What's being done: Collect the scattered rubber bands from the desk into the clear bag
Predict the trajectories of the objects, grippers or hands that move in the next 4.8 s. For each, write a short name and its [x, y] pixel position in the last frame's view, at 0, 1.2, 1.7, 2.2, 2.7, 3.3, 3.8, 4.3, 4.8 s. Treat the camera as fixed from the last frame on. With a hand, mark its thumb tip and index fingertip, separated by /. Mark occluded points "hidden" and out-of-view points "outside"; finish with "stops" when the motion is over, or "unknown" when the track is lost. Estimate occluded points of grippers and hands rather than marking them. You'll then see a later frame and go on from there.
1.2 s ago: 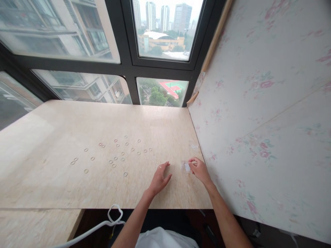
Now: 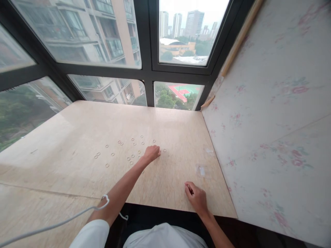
thin rubber band: [160, 152] [201, 164] [203, 164] hidden hidden hidden hidden hidden hidden
left hand: [159, 152]/[158, 154] [199, 162]/[198, 161] [201, 164]/[202, 165] [189, 165]/[189, 166] [165, 180]/[168, 180] stops
right hand: [187, 186]/[185, 185] [190, 186]/[186, 184] [193, 183]/[190, 182] [193, 182]/[190, 182] [175, 169]/[172, 166] [153, 139]/[154, 138] [153, 141]/[155, 140] [153, 141]/[154, 140] [158, 144]/[157, 142]

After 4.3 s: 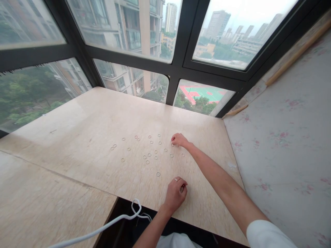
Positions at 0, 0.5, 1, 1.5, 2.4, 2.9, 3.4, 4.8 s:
dark rubber band: [172, 145] [178, 145] [218, 168] [225, 179] hidden hidden hidden hidden
red rubber band: [136, 137] [136, 137] [136, 137] [136, 137] [136, 137] [136, 137] [136, 137] [200, 166]
left hand: [183, 188]/[187, 187] [183, 187]/[187, 187] [184, 186]/[187, 188] [185, 186]/[188, 188] [146, 149]/[145, 147] [134, 138]/[134, 135] [136, 138]/[136, 134] [202, 170]/[199, 165]
right hand: [170, 141]/[171, 141] [178, 147]/[177, 145] [218, 169]/[214, 165] [226, 180]/[224, 174] [201, 197]/[197, 192] [201, 196]/[198, 192] [201, 195]/[198, 192] [205, 200]/[200, 196]

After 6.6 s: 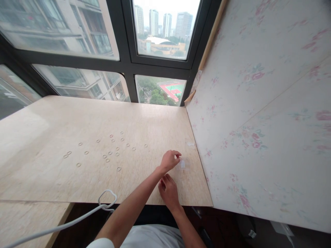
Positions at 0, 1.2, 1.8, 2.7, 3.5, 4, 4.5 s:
reddish rubber band: [111, 136] [111, 136] [111, 136] [111, 136] [110, 137] [115, 136] [121, 137]
left hand: [180, 158]/[182, 156] [146, 164]/[150, 163] [143, 170]/[147, 168] [143, 171]/[147, 168] [143, 172]/[147, 169] stops
right hand: [163, 182]/[158, 181] [160, 182]/[156, 180] [118, 142]/[117, 139] [110, 140]/[111, 138] [112, 137]/[110, 138] [112, 139]/[113, 138] [120, 137]/[119, 138]

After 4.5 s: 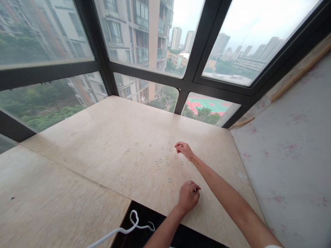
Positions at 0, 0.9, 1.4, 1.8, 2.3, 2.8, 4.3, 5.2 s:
reddish rubber band: [176, 147] [208, 166] [239, 193] [245, 194] [244, 192] [240, 191] hidden hidden
left hand: [196, 193]/[201, 191] [197, 193]/[202, 194] [198, 189]/[202, 191] [200, 187]/[202, 189] [199, 187]/[201, 188] [199, 187]/[202, 188] [179, 189]/[181, 186] [159, 169]/[158, 164]
right hand: [176, 147]/[175, 148] [210, 164]/[209, 164] [243, 194]/[242, 196] [251, 196]/[247, 194] [248, 190]/[246, 193] [241, 190]/[240, 192] [216, 207]/[211, 205] [216, 207]/[210, 203]

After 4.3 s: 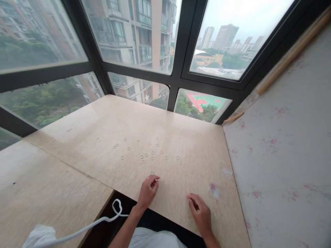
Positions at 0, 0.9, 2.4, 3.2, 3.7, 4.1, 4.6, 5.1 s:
thin rubber band: [143, 161] [142, 161] [170, 169] [217, 185] [222, 185] hidden hidden hidden
left hand: [157, 181]/[160, 179] [141, 163]/[142, 158] [171, 167]/[165, 165] [219, 184]/[217, 181] [223, 184]/[226, 186] [192, 177]/[194, 177] [173, 186]/[175, 185] [171, 191]/[175, 191]
right hand: [191, 200]/[188, 197] [191, 200]/[187, 196] [193, 199]/[188, 196] [197, 199]/[194, 198] [198, 201]/[195, 201] [197, 198]/[193, 195] [185, 177]/[182, 176] [151, 150]/[152, 149]

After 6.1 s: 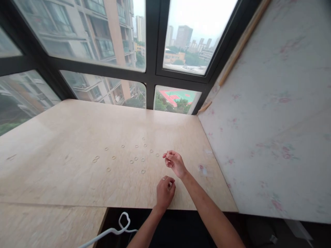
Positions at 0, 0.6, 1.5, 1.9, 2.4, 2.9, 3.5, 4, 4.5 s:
thin rubber band: [164, 157] [205, 169] [211, 166] [211, 165] hidden hidden hidden hidden hidden
yellowish rubber band: [108, 169] [108, 169] [108, 169] [108, 169] [108, 169] [108, 169] [108, 169] [109, 166] [116, 160]
left hand: [171, 184]/[174, 184] [173, 181]/[175, 181] [173, 178]/[173, 178] [173, 177]/[173, 178] [172, 178]/[172, 178] [171, 178]/[171, 177] [107, 173]/[107, 168] [109, 170]/[112, 165] [119, 163]/[118, 160]
right hand: [166, 155]/[168, 158] [210, 168]/[208, 172] [215, 163]/[213, 165] [215, 164]/[212, 167] [216, 167]/[209, 163] [208, 188]/[202, 187] stops

